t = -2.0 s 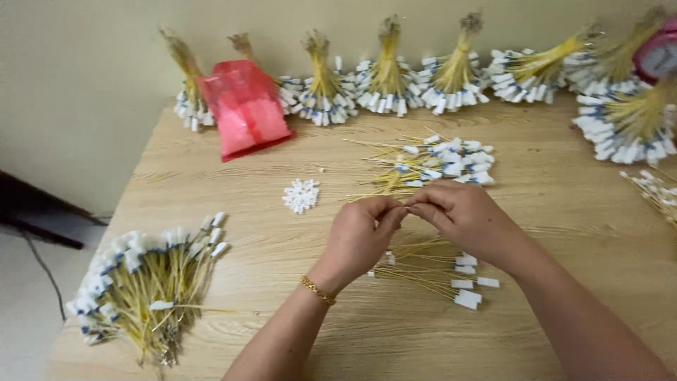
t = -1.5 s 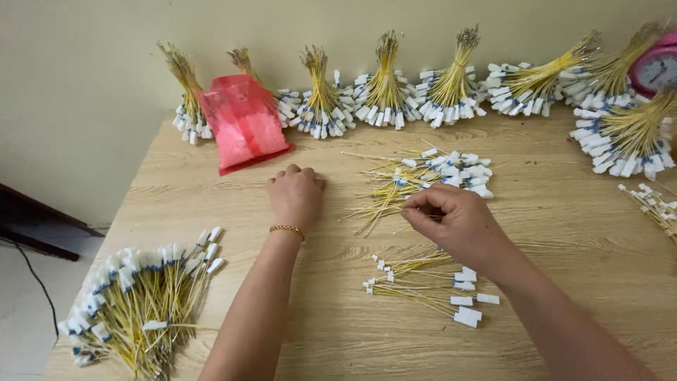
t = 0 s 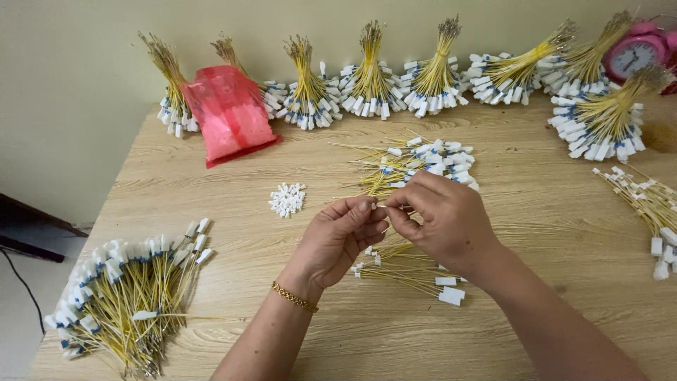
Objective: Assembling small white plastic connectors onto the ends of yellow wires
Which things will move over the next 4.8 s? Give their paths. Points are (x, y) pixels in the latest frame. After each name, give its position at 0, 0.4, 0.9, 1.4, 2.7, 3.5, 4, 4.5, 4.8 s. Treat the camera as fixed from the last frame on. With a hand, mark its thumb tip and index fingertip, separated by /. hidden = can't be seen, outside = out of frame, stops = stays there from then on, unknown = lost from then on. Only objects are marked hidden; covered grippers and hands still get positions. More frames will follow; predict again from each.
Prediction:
yellow wire with white plug: (423, 198) (427, 196) (430, 193) (431, 194) (436, 197) (440, 198) (436, 203) (414, 239) (407, 239)
small white plastic connector: (373, 205) (376, 207) (377, 208) (379, 210) (380, 206) (387, 208) (381, 235) (376, 259) (367, 245)
left hand: (365, 205)/(374, 201) (366, 204)/(377, 202) (368, 205)/(378, 204) (371, 206)/(381, 206) (369, 205)/(375, 199) (379, 205)/(382, 200) (383, 209)/(386, 205) (381, 240)/(386, 242) (366, 218)/(367, 210)
right hand: (393, 201)/(393, 207) (394, 202)/(394, 208) (393, 199)/(395, 206) (396, 198)/(399, 210) (399, 204)/(398, 212) (397, 203)/(401, 210) (390, 206)/(395, 213) (392, 145)/(394, 154) (391, 141)/(395, 155)

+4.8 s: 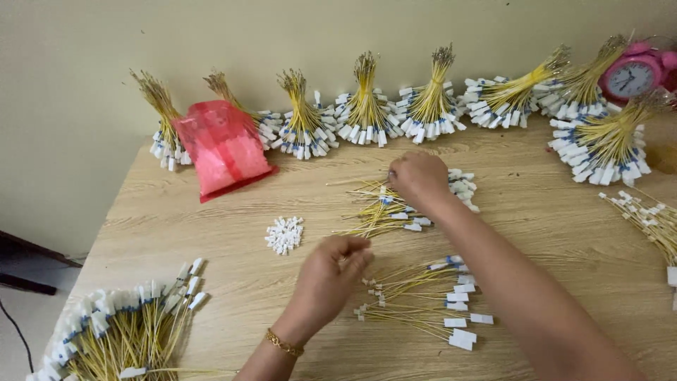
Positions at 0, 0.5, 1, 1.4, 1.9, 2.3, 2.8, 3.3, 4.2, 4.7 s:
yellow wire with white plug: (400, 180) (398, 209) (394, 230) (387, 250) (419, 232) (421, 231) (421, 256) (438, 248) (433, 254) (438, 256)
left hand: (369, 256)/(370, 247) (386, 215)/(393, 217) (358, 241)/(360, 244) (375, 257)/(375, 261) (306, 223)/(299, 214) (303, 222)/(303, 219) (370, 253)/(363, 242) (372, 263)/(373, 250) stops
right hand: (391, 170)/(395, 183) (405, 210)/(405, 207) (417, 235)/(415, 221) (388, 256)/(383, 256) (395, 236)/(394, 238) (399, 235)/(395, 238) (395, 255)/(393, 257) (397, 260)/(398, 266) (391, 266)/(388, 265) (398, 272)/(398, 275)

